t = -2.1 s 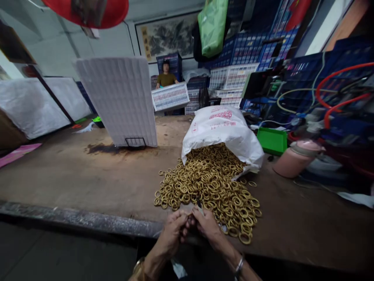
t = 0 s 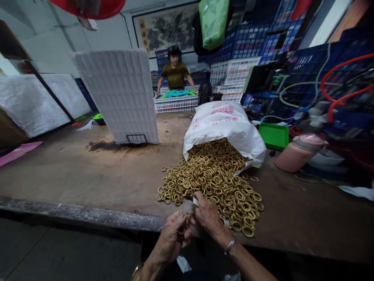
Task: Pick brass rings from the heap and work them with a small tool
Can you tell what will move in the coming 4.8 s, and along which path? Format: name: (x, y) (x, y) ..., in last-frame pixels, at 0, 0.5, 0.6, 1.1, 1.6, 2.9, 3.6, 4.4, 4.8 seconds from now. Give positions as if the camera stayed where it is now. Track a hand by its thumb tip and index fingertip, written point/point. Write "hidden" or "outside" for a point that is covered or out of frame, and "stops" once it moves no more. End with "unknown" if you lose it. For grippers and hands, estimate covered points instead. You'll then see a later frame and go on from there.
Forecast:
small white-handled blade tool: (193, 201) (190, 194) (191, 194) (202, 193) (201, 198) (191, 214) (189, 213) (188, 195) (201, 195)
handful of brass rings: (182, 229) (175, 226) (176, 226) hidden hidden hidden hidden (171, 222) (179, 217)
brass ring: hidden hidden hidden (194, 197) (191, 210) (186, 213) (184, 213) hidden hidden
left hand: (185, 214)/(190, 223) (177, 211)/(180, 214) (177, 209)/(180, 213) (182, 202)/(183, 209) (191, 212)/(197, 206) (186, 208)/(185, 214) (185, 209)/(184, 216) (172, 206)/(177, 209) (182, 201)/(182, 203)
right hand: (199, 205)/(194, 199) (195, 196)/(190, 196) (195, 196)/(191, 198) (194, 196)/(193, 194) (192, 210)/(192, 207) (198, 222)/(190, 218) (198, 221)/(190, 216) (195, 198)/(190, 194) (193, 192)/(194, 200)

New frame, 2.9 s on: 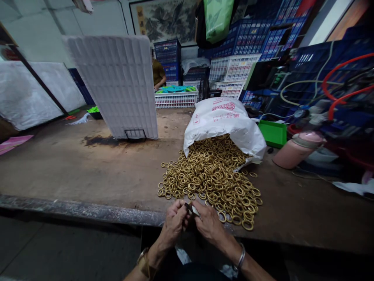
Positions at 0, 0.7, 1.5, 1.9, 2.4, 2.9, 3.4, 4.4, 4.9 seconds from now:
small white-handled blade tool: (192, 209) (190, 208) (189, 191) (202, 191) (200, 192) (199, 198) (201, 199) (192, 198) (191, 191)
handful of brass rings: hidden hidden (173, 217) (181, 212) hidden hidden hidden hidden (176, 221)
brass ring: hidden hidden hidden (193, 195) (191, 203) (191, 202) (192, 203) (189, 207) hidden
left hand: (189, 203)/(187, 209) (188, 205)/(186, 212) (174, 201)/(179, 205) (184, 197)/(184, 199) (190, 199)/(192, 203) (192, 202)/(192, 206) (188, 201)/(188, 208) (186, 207)/(185, 214) (179, 204)/(182, 206)
right hand: (199, 217)/(192, 213) (199, 216)/(192, 211) (196, 194)/(191, 190) (195, 188)/(195, 195) (192, 194)/(196, 205) (192, 197)/(196, 204) (194, 198)/(194, 205) (197, 203)/(193, 201) (198, 196)/(192, 191)

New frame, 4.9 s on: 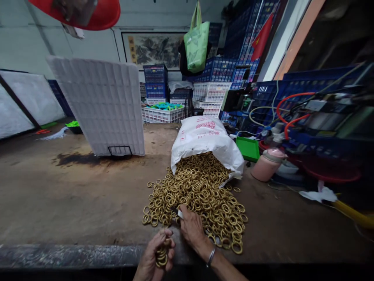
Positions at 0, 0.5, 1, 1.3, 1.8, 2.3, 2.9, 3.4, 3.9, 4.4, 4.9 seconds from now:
small white-handled blade tool: (179, 213) (190, 217) (188, 220) (186, 223) (183, 232) (177, 235) (179, 219) (177, 214) (184, 217) (181, 219) (185, 230)
handful of brass rings: (162, 256) hidden hidden hidden hidden hidden (161, 267) (158, 258) hidden hidden hidden
brass ring: hidden (179, 224) (177, 234) (177, 232) (176, 234) (171, 238) (167, 239) hidden hidden hidden hidden
left hand: (166, 233)/(169, 234) (172, 225)/(172, 221) (176, 232)/(178, 237) (177, 234)/(178, 240) (174, 233)/(173, 240) (173, 233)/(172, 241) (166, 239)/(167, 248) (161, 234)/(166, 234) (170, 227)/(170, 223) (172, 232)/(173, 237) (170, 233)/(169, 239)
right hand: (186, 218)/(180, 214) (180, 221)/(183, 227) (179, 225)/(182, 234) (177, 226)/(182, 233) (183, 234)/(180, 238) (186, 243)/(177, 237) (185, 225)/(181, 222) (185, 218)/(180, 214) (175, 222)/(180, 231) (172, 225)/(178, 233) (179, 230)/(179, 236)

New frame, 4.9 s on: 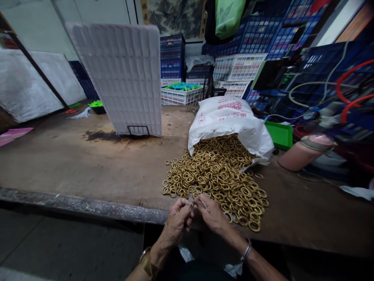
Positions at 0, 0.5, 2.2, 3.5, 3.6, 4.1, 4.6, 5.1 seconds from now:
small white-handled blade tool: (203, 204) (194, 209) (199, 203) (219, 222) (219, 220) (210, 229) (213, 229) (224, 215)
brass ring: hidden hidden hidden (209, 228) (208, 226) (207, 228) (215, 243) (209, 231)
left hand: (191, 204)/(189, 209) (192, 206)/(188, 211) (220, 253)/(215, 257) (210, 227)/(209, 236) (209, 227)/(209, 234) (211, 227)/(208, 235) (215, 245)/(213, 257) (210, 227)/(212, 225)
right hand: (198, 203)/(197, 208) (203, 217)/(194, 211) (205, 209)/(200, 205) (211, 220)/(211, 230) (211, 219)/(210, 228) (217, 237)/(207, 231) (224, 241)/(214, 235) (232, 221)/(228, 211)

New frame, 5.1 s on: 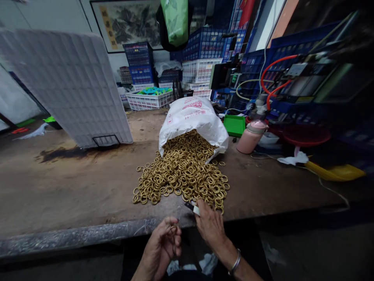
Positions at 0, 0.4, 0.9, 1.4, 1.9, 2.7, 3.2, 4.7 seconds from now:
small white-handled blade tool: (193, 208) (190, 211) (188, 210) (187, 211) (190, 212) (178, 222) (187, 210) (188, 205)
brass ring: hidden hidden (177, 213) (178, 216) (178, 218) (173, 221) (176, 231) hidden
left hand: (172, 225)/(175, 222) (178, 213)/(179, 216) (178, 213)/(179, 220) (177, 216)/(179, 227) (175, 217)/(176, 225) (173, 219)/(173, 226) (174, 231)/(175, 244) (177, 222)/(182, 222)
right hand: (200, 212)/(196, 203) (197, 213)/(191, 209) (180, 209)/(181, 215) (178, 213)/(181, 219) (182, 213)/(179, 217) (187, 225)/(179, 225) (195, 215)/(188, 212) (179, 210)/(180, 216)

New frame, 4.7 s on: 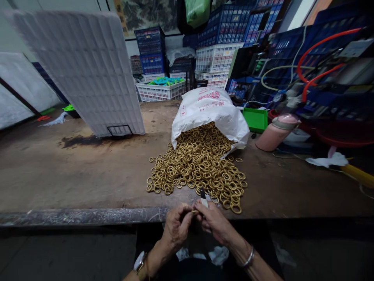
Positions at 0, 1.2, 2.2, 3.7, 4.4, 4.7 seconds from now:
small white-handled blade tool: (203, 199) (193, 213) (201, 186) (199, 191) (194, 194) (195, 193)
brass ring: (195, 212) (188, 208) hidden hidden hidden hidden
left hand: (193, 214)/(198, 214) (188, 208)/(187, 215) (185, 211)/(187, 210) (184, 198)/(187, 201) (186, 199)/(186, 204) (185, 200)/(187, 208)
right hand: (194, 202)/(195, 209) (200, 219)/(193, 218) (207, 188)/(205, 186) (191, 192)/(192, 196) (188, 194)/(190, 203) (188, 194)/(189, 202)

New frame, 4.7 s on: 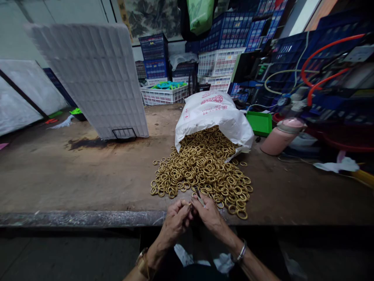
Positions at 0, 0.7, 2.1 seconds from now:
small white-handled blade tool: (200, 197) (193, 201) (193, 203)
left hand: (190, 204)/(191, 212) (191, 205)/(189, 214) (184, 204)/(183, 208)
right hand: (192, 198)/(194, 206) (200, 210)/(193, 205) (185, 205)/(188, 210)

